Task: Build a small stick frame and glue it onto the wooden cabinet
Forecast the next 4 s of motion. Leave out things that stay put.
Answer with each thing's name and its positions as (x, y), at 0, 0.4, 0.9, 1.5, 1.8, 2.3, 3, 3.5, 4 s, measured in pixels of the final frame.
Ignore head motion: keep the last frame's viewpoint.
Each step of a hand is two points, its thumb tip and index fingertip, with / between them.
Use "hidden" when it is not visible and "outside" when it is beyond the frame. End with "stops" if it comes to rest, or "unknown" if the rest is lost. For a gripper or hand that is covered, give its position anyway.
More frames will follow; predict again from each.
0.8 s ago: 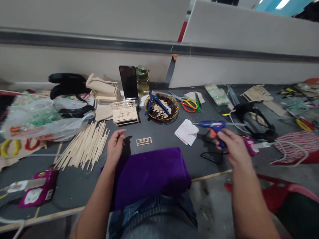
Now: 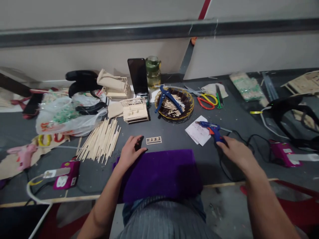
blue hot glue gun: (219, 131) (212, 130) stops
small stick frame: (154, 140) (154, 140) (154, 140) (154, 140) (154, 140) (155, 142) (155, 137) (147, 139) (146, 144)
left hand: (145, 147)/(143, 137) (146, 146)/(145, 137) (146, 146)/(147, 139) (146, 144)/(148, 140) (147, 144)/(148, 141) (147, 144)/(147, 142) (142, 140)/(142, 136) (144, 142)/(148, 133) (141, 148)/(135, 132)

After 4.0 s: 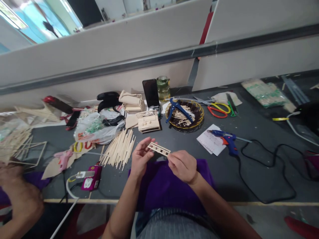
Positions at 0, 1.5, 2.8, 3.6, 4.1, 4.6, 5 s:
small stick frame: (159, 149) (153, 148) (135, 124) (137, 124) (138, 124) (137, 124) (135, 124)
left hand: (154, 153)/(149, 139) (149, 148)/(155, 139) (134, 130)/(134, 130) (137, 131)/(138, 130) (137, 131)/(138, 131) unknown
right hand: (170, 159)/(166, 158) (161, 139)/(162, 143) (158, 130)/(157, 129) (160, 132)/(158, 125) (159, 133)/(158, 126) (159, 134)/(158, 128) (157, 135)/(155, 131)

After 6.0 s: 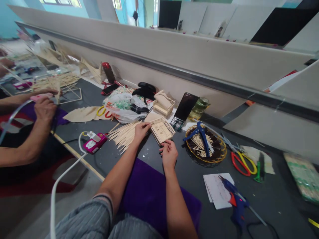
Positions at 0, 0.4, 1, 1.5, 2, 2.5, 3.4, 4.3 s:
right hand: (166, 144)/(165, 141) (169, 140)/(167, 137) (160, 119)/(158, 120) (161, 119)/(159, 118) (171, 125)/(169, 122) (170, 126)/(168, 127) (161, 121)/(161, 123) (170, 140)/(174, 139)

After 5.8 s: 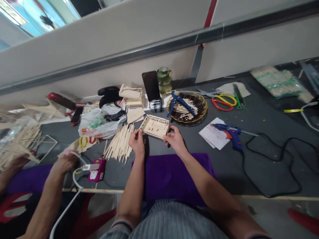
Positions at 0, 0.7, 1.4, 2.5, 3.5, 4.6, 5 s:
small stick frame: (144, 123) (144, 123) (145, 123) (145, 122) (149, 125) stops
wooden stick cabinet: (156, 127) (156, 127) (156, 127) (157, 129) (158, 134) stops
left hand: (140, 130)/(140, 130) (141, 130)/(141, 129) (142, 130)/(141, 129) (142, 129)/(142, 128) (144, 130)/(146, 129) (145, 129)/(147, 127) (147, 128)/(146, 125)
right hand: (163, 136)/(168, 127) (163, 136)/(169, 127) (164, 136)/(169, 127) (163, 140)/(170, 133) (157, 119)/(152, 118) (158, 120)/(152, 121) (158, 119)/(153, 121)

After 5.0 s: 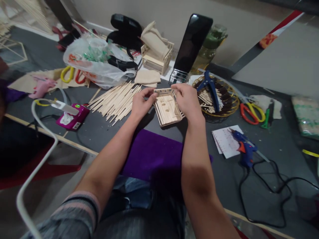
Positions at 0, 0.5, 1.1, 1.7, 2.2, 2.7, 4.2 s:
left hand: (158, 94)/(157, 91) (158, 92)/(159, 91) (158, 93)/(159, 91) (158, 93)/(159, 92) (160, 95)/(159, 88) (164, 93)/(163, 90) (164, 93)/(165, 92)
right hand: (176, 90)/(168, 89) (175, 89)/(167, 89) (175, 89)/(167, 90) (176, 90)/(167, 90) (176, 90)/(166, 90) (177, 91)/(166, 90) (167, 88)/(166, 93)

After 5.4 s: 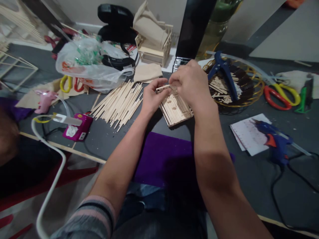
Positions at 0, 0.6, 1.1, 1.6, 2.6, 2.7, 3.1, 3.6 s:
left hand: (171, 90)/(170, 84) (172, 88)/(172, 86) (165, 95)/(162, 88) (158, 94)/(158, 93) stops
right hand: (174, 82)/(169, 86) (173, 81)/(169, 85) (174, 80)/(170, 86) (191, 70)/(182, 71) (187, 81)/(182, 88) stops

